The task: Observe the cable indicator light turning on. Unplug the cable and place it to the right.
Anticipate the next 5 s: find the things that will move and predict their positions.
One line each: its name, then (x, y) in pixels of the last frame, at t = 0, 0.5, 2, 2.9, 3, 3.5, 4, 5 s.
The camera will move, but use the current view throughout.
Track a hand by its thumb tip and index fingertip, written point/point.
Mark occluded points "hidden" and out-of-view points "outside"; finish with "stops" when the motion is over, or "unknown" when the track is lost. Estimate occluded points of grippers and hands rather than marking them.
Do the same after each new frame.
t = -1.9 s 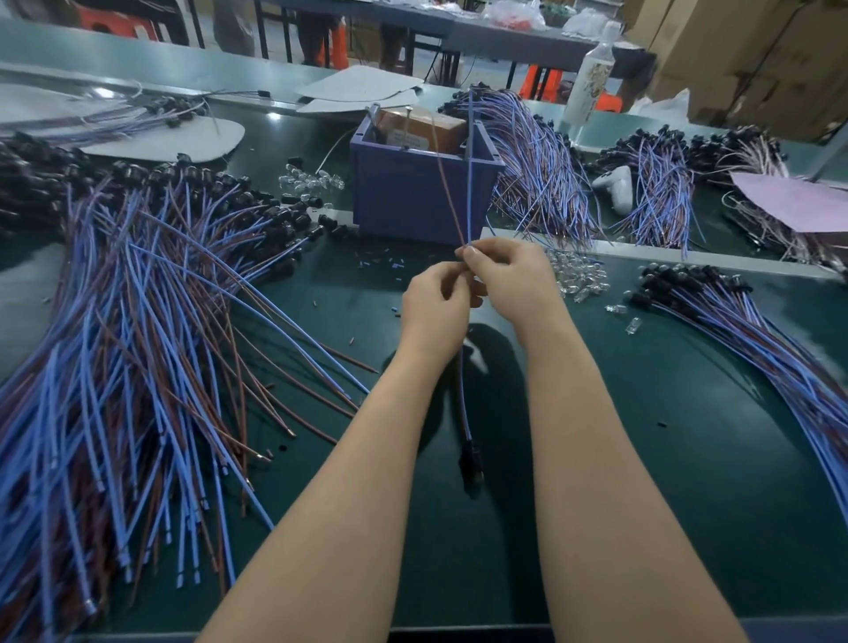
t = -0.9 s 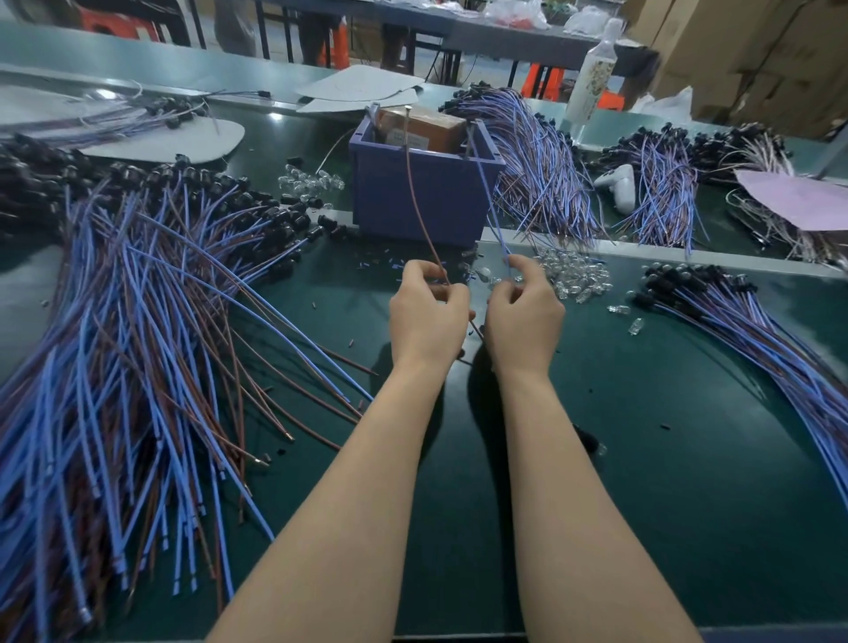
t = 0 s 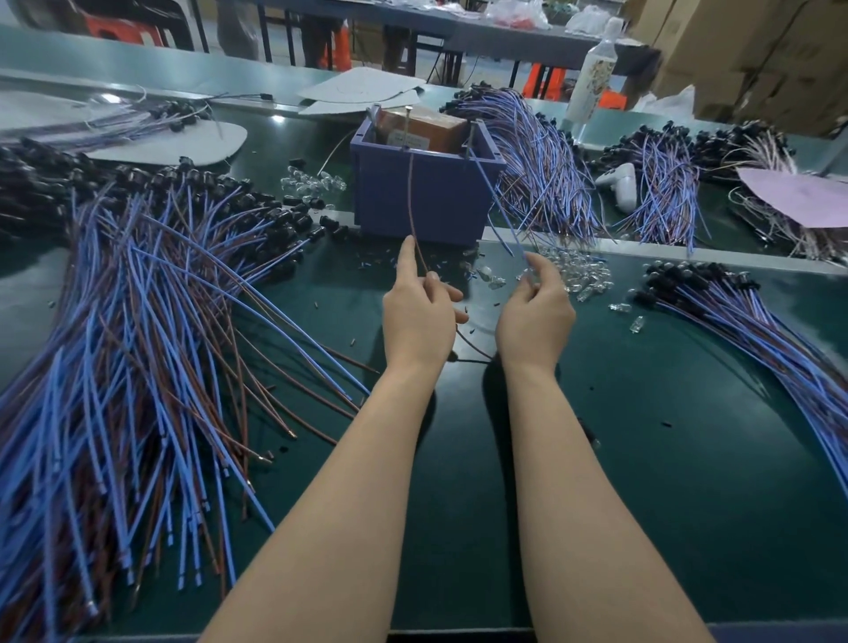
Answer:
blue and brown cable with indicator light: (470, 345) (489, 329) (471, 332) (474, 326) (474, 325) (473, 317) (473, 319) (718, 190)
left hand: (429, 271)/(404, 230) (449, 289)/(452, 280) (451, 283)/(407, 226) (454, 280)/(413, 219) (454, 279)/(413, 219) (455, 276)/(415, 218) (455, 275)/(416, 217) (620, 204)/(608, 187)
right hand: (535, 278)/(529, 254) (517, 246)/(508, 259) (499, 277)/(498, 234) (499, 281)/(501, 237) (499, 281)/(501, 237) (499, 280)/(499, 238) (498, 279)/(495, 236) (728, 151)/(674, 189)

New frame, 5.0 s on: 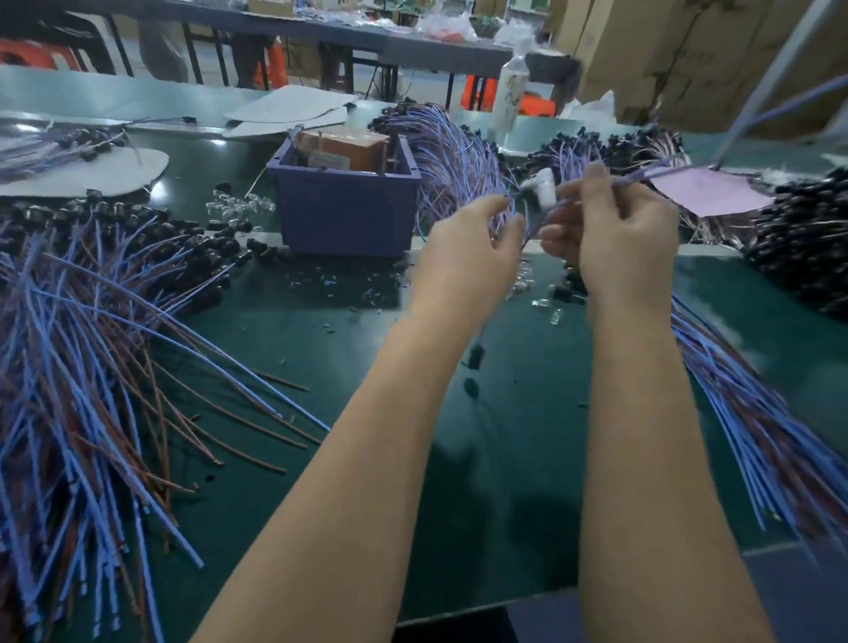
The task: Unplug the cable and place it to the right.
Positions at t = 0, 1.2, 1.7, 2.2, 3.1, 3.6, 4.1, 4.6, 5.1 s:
blue and brown cable with indicator light: (590, 195) (665, 335) hidden hidden hidden hidden hidden hidden hidden
blue and brown cable with indicator light: hidden hidden hidden hidden (272, 219) (282, 260) (280, 261) (285, 198) (500, 272)
left hand: (513, 211)/(506, 196) (646, 326)/(652, 334) (354, 246)/(360, 231) (133, 263)/(130, 246) (198, 166)/(233, 175) (242, 253)/(277, 251) (239, 256)/(274, 254) (305, 197)/(335, 202) (418, 298)/(457, 243)
right hand: (593, 161)/(554, 196) (700, 341)/(671, 328) (389, 288)/(376, 277) (215, 280)/(202, 307) (363, 287)/(344, 314) (410, 303)/(400, 317) (451, 274)/(440, 309) (428, 258)/(405, 288) (513, 217)/(495, 203)

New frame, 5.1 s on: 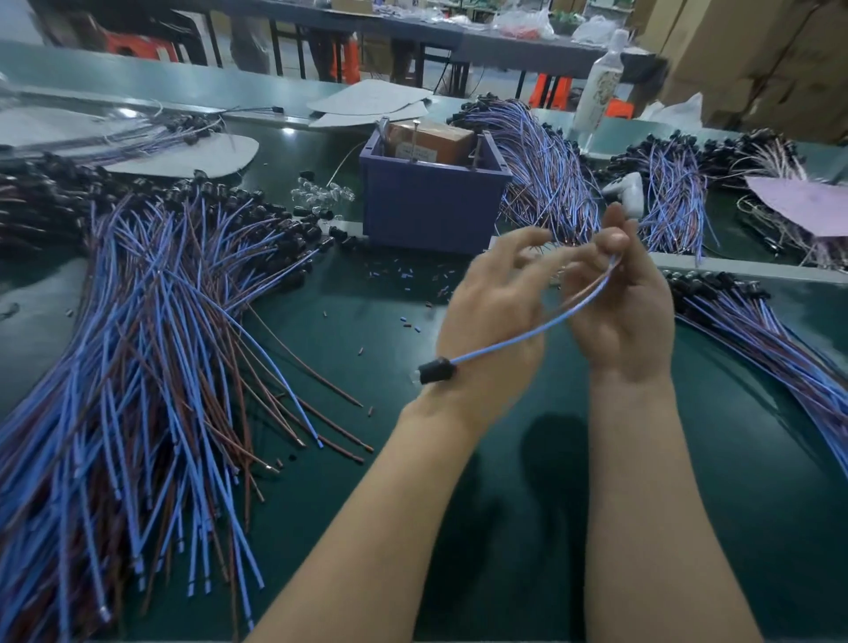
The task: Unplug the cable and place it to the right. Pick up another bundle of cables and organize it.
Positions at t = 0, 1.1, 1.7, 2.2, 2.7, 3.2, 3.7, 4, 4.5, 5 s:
blue and brown cable with indicator light: (603, 281) (461, 306) (446, 323) (456, 323) (449, 327) stops
left hand: (511, 301)/(558, 246) (459, 295)/(468, 295) (410, 280)/(418, 279) (426, 258)/(435, 268) (407, 265)/(416, 263) (428, 264)/(431, 260) (427, 264)/(424, 260) (429, 263)/(431, 259) stops
right hand: (622, 222)/(603, 205) (465, 270)/(452, 269) (468, 282)/(482, 245) (466, 291)/(473, 255) (463, 294)/(471, 257) (460, 294)/(466, 260) (459, 293)/(465, 259) (458, 294)/(464, 260) (460, 293)/(466, 260) (465, 293)/(466, 257)

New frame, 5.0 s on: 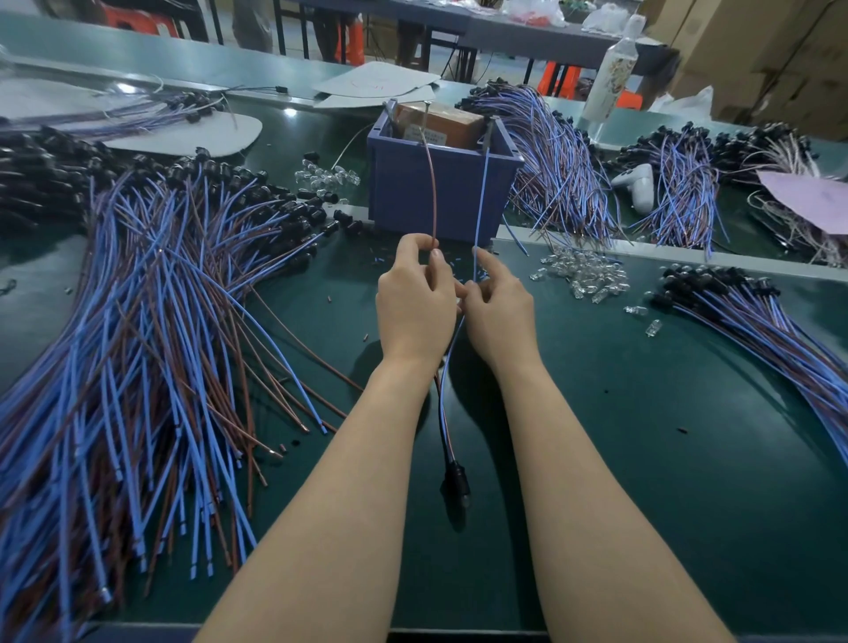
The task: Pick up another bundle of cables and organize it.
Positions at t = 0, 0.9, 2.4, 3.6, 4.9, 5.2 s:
blue and brown cable with indicator light: (461, 318) (460, 319) (833, 382) hidden hidden hidden
left hand: (434, 250)/(439, 246) (436, 251)/(442, 246) (794, 354)/(792, 350) (233, 212)/(233, 190) (460, 284)/(464, 293) (423, 273)/(429, 276)
right hand: (472, 281)/(474, 244) (471, 283)/(471, 246) outside/(843, 394) (290, 269)/(276, 253) (575, 267)/(566, 271) (594, 276)/(586, 279)

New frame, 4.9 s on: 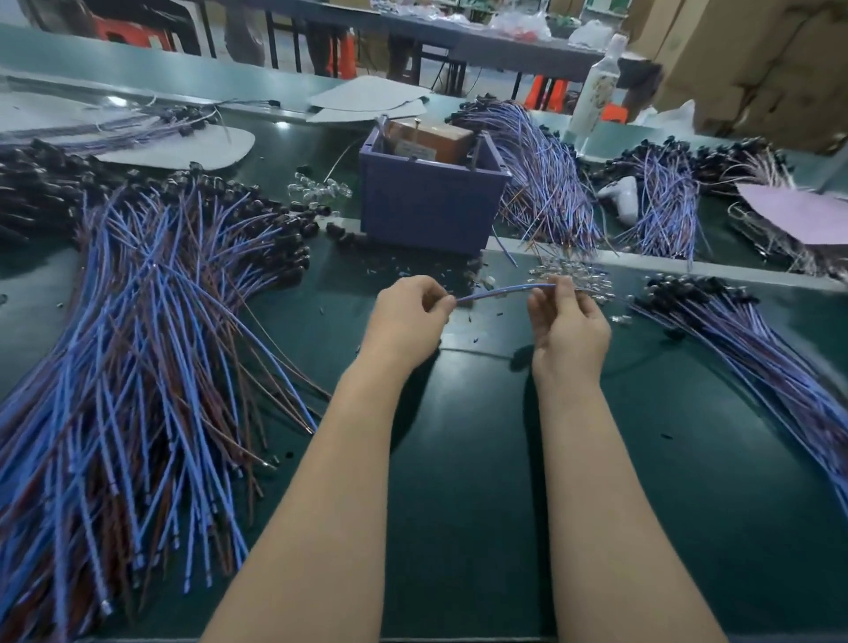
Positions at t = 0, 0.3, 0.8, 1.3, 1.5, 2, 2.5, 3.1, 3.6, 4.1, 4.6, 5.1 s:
blue and brown cable with indicator light: (543, 285) (546, 291) (549, 288) (550, 286) (553, 287) (595, 296) (477, 265) (413, 274) (450, 286) (442, 302) (392, 245) (401, 273)
left hand: (448, 294)/(452, 304) (413, 284)/(418, 287) (402, 267)/(409, 270) (394, 265)/(405, 263) (391, 276)/(405, 266) (355, 262)/(363, 250) (449, 246)/(468, 252) (365, 227)/(380, 242) (444, 270)/(452, 270) (405, 228)/(416, 228) (338, 197)/(340, 197) (387, 214)/(396, 203)
right hand: (561, 277)/(552, 281) (579, 286)/(572, 290) (584, 284)/(576, 286) (582, 286)/(571, 286) (585, 286)/(570, 286) (609, 296)/(596, 294) (494, 269)/(484, 275) (441, 295)/(432, 294) (446, 292)/(446, 297) (523, 257)/(516, 257) (569, 276)/(556, 271) (568, 241)/(549, 228)

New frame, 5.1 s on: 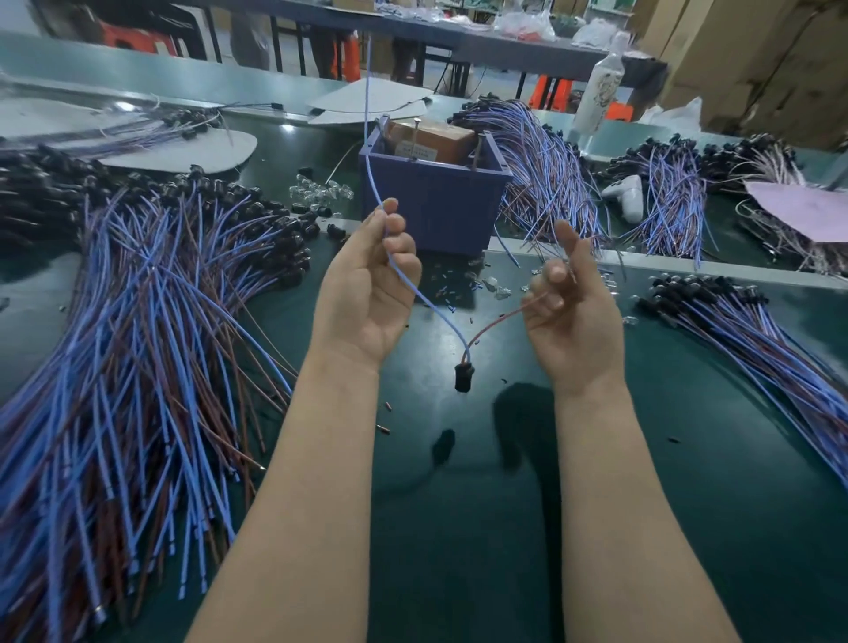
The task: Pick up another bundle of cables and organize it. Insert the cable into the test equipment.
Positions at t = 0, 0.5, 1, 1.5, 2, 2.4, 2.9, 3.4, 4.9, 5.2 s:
blue and brown cable with indicator light: (401, 274) (448, 276) (398, 327) (447, 287) (416, 321) (394, 330) (390, 327) (396, 328) (465, 309) (455, 319)
left hand: (387, 215)/(396, 205) (460, 249)/(482, 234) (376, 267)/(389, 258) (437, 249)/(453, 240) (401, 275)/(417, 278) (346, 228)/(369, 238) (374, 229)/(398, 235) (380, 248)/(402, 256) (425, 253)/(434, 260) (419, 257)/(405, 211)
right hand: (571, 242)/(551, 228) (504, 248)/(493, 244) (520, 262)/(506, 262) (495, 249)/(480, 249) (500, 271)/(492, 262) (573, 278)/(562, 258) (507, 268)/(500, 250) (497, 275)/(493, 257) (488, 278)/(486, 264) (478, 283)/(486, 249)

